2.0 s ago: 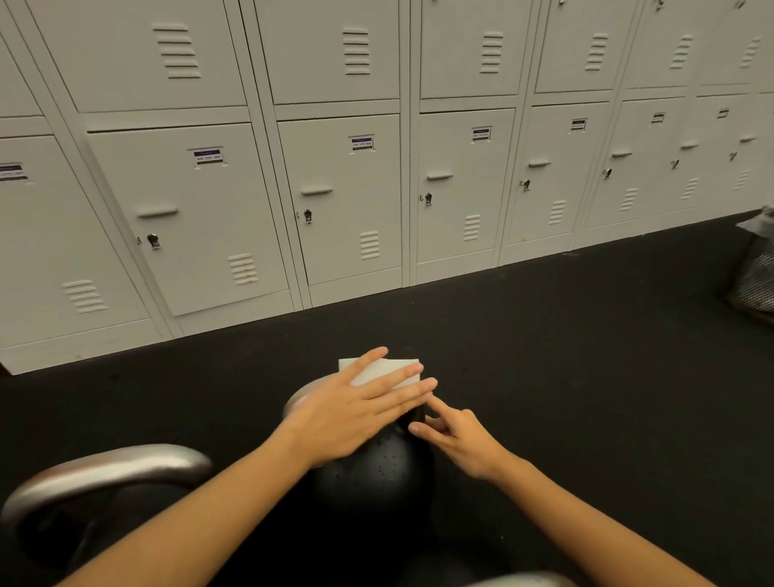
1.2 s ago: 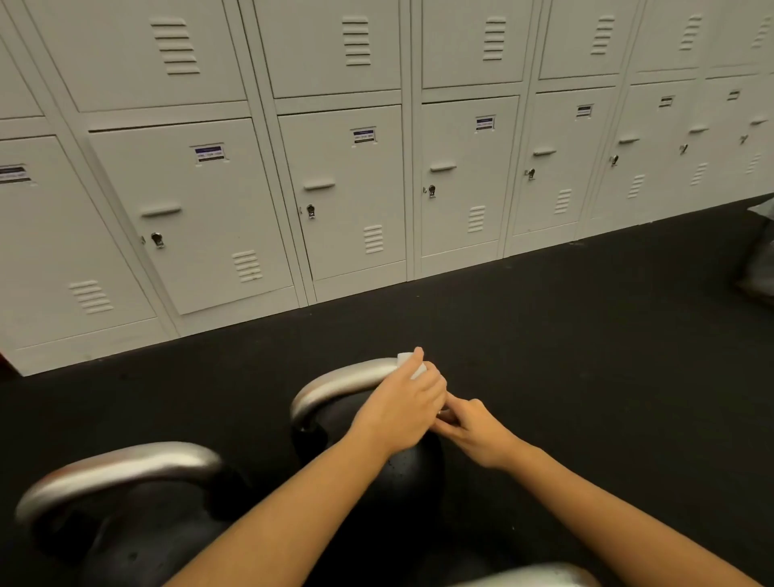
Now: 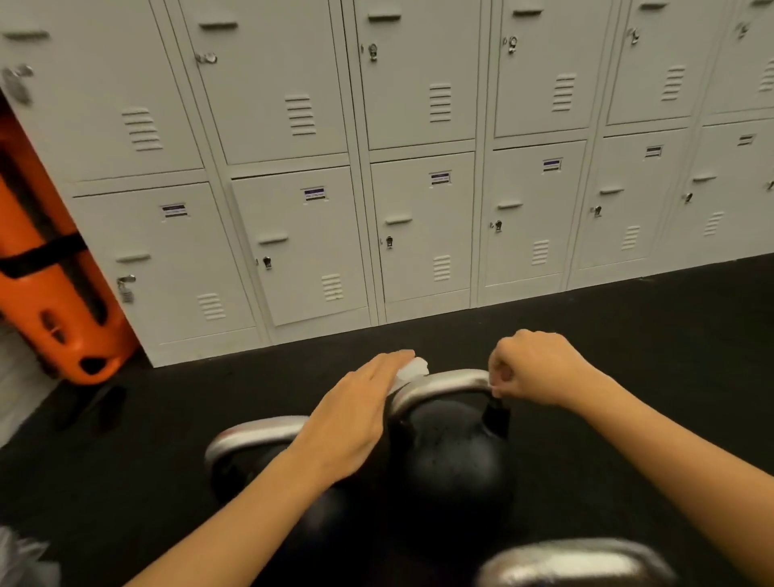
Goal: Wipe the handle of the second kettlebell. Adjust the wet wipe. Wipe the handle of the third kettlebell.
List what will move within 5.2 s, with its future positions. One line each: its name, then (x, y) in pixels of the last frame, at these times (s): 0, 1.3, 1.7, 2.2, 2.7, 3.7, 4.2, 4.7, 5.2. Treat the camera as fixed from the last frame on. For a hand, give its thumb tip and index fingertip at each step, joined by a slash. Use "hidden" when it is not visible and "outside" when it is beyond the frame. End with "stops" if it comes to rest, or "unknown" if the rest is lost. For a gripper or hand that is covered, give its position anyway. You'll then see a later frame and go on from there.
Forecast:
white wet wipe: (409, 373) outside outside outside outside outside outside outside outside
left hand: (392, 383)/(414, 343) outside outside outside outside outside outside outside outside
right hand: (489, 388)/(491, 378) outside outside outside outside (170, 539)/(153, 517) outside/(133, 483) outside outside

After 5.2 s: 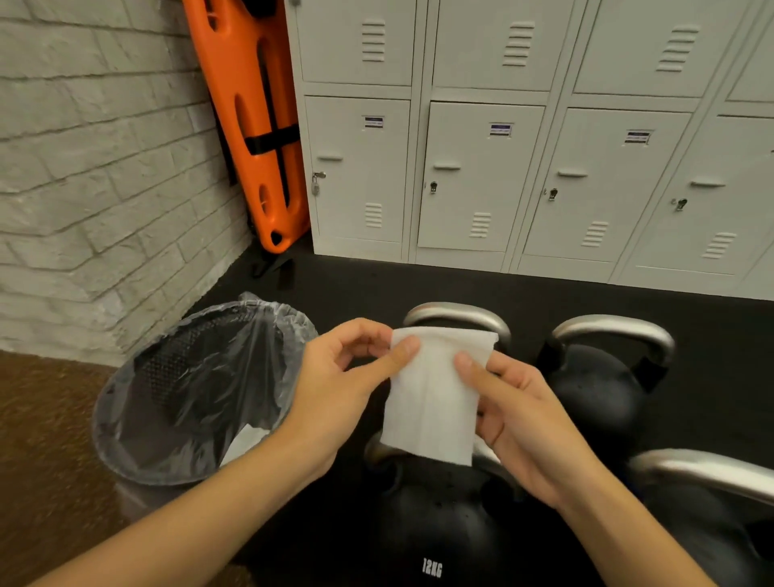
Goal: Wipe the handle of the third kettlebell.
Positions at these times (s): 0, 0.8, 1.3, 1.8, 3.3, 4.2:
white wet wipe: (435, 393) (385, 452) (399, 450) (403, 455) (382, 440) (399, 446)
left hand: (413, 345)/(408, 343) (363, 449)/(391, 448) (367, 443)/(393, 434) (368, 456)/(389, 445) (362, 446)/(389, 442) (368, 451)/(392, 445)
right hand: (461, 359)/(431, 342) (396, 472)/(367, 441) (392, 493)/(364, 454) (402, 502)/(367, 456) (385, 440)/(355, 428) (396, 511)/(358, 470)

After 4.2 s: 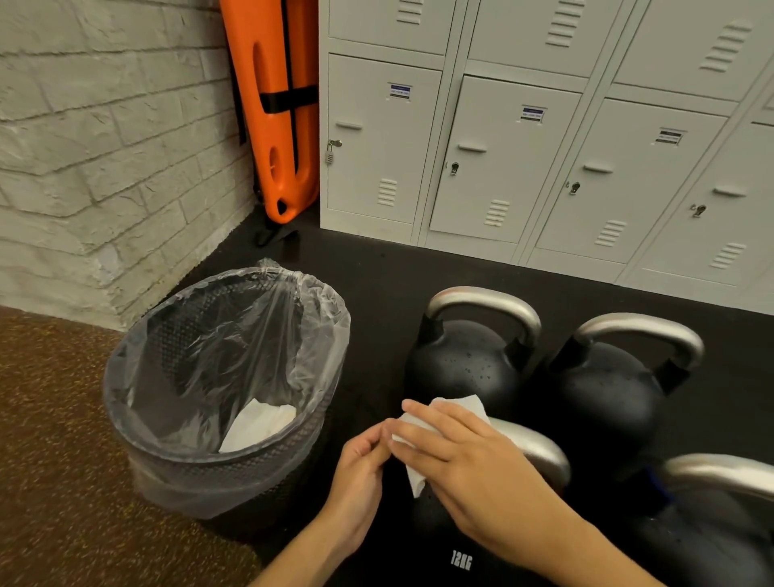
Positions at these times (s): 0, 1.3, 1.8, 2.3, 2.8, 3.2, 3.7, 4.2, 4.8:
white wet wipe: (435, 433) (486, 448) (469, 442) (503, 421) (507, 380) (540, 444) (526, 450) (545, 480) (490, 465)
left hand: (397, 436)/(423, 431) (419, 404)/(441, 426) (400, 416)/(428, 415) (520, 415)/(479, 362) (489, 396)/(506, 355) (561, 481)/(557, 426) (550, 481)/(549, 419) (550, 518)/(566, 453) (513, 496)/(490, 439)
right hand: (432, 501)/(392, 457) (474, 483)/(430, 437) (459, 488)/(421, 434) (514, 387)/(482, 371) (589, 451)/(563, 413) (527, 500)/(530, 477) (528, 494)/(535, 481) (530, 499)/(534, 462) (540, 493)/(527, 463)

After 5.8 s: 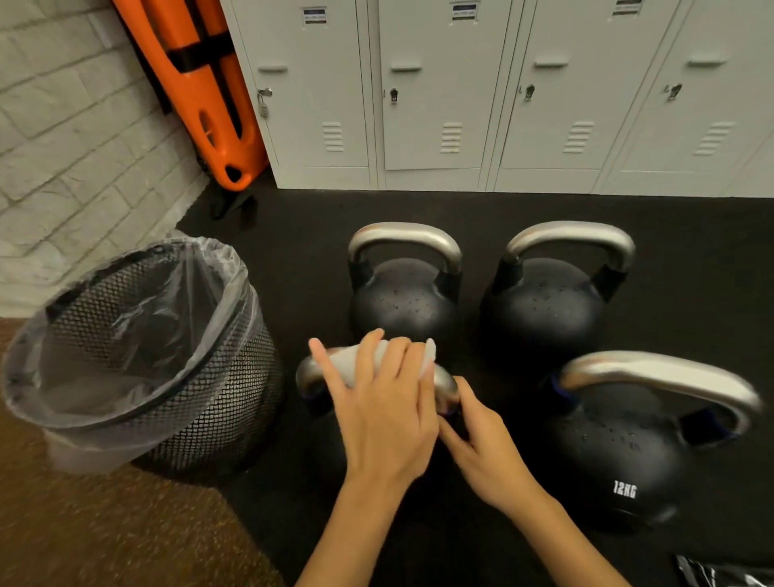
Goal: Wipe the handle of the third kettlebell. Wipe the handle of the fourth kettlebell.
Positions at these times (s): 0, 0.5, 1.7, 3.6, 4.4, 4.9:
white wet wipe: (381, 359) (395, 364) (428, 386) outside (629, 365) (614, 378)
left hand: (424, 371)/(427, 361) (450, 377)/(452, 374) (486, 412)/(492, 403) (581, 364)/(594, 332) (559, 363)/(592, 363) (567, 365)/(593, 360)
right hand: (426, 418)/(424, 386) (429, 412)/(424, 381) (427, 431)/(433, 406) outside (610, 385)/(583, 336) (596, 410)/(563, 353)

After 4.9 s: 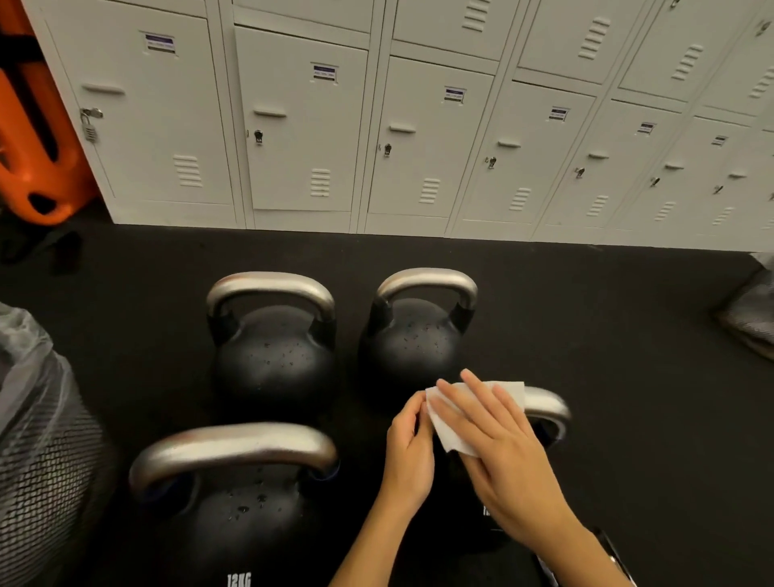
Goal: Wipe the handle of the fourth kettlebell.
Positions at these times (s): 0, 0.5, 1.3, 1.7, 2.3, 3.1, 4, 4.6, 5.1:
white wet wipe: (472, 411) (476, 410) (485, 422) (471, 412) (452, 395) (483, 429) (533, 377) (560, 417) (547, 413)
left hand: (435, 403)/(455, 395) (428, 404)/(448, 398) (427, 405)/(448, 398) (428, 405)/(448, 398) (426, 408)/(437, 397) (425, 420)/(437, 389) (536, 357)/(555, 350) (547, 436)/(559, 383) (535, 442)/(552, 380)
right hand: (461, 443)/(430, 394) (466, 442)/(437, 395) (486, 454)/(460, 400) (463, 444)/(434, 396) (459, 395)/(442, 400) (487, 460)/(443, 418) (577, 392)/(574, 355) (538, 450)/(540, 424) (538, 448)/(537, 425)

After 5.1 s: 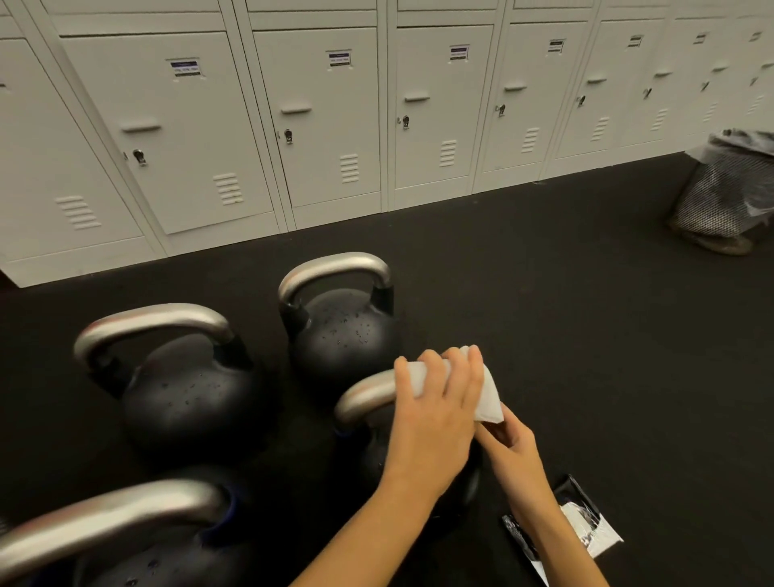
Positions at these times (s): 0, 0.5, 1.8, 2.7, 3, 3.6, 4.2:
white wet wipe: (462, 384) (468, 386) (477, 392) (476, 377) (487, 385) (395, 390) (342, 379)
left hand: (457, 418)/(459, 348) (462, 418)/(479, 369) (468, 426)/(498, 366) (482, 389)/(468, 355) (490, 402)/(482, 373) (422, 422)/(420, 355) (341, 376)/(346, 395)
right hand: (465, 421)/(463, 396) (467, 430)/(463, 405) (467, 428)/(468, 396) (469, 440)/(471, 409) (475, 444)/(468, 421) (469, 431)/(478, 397) (497, 402)/(483, 368)

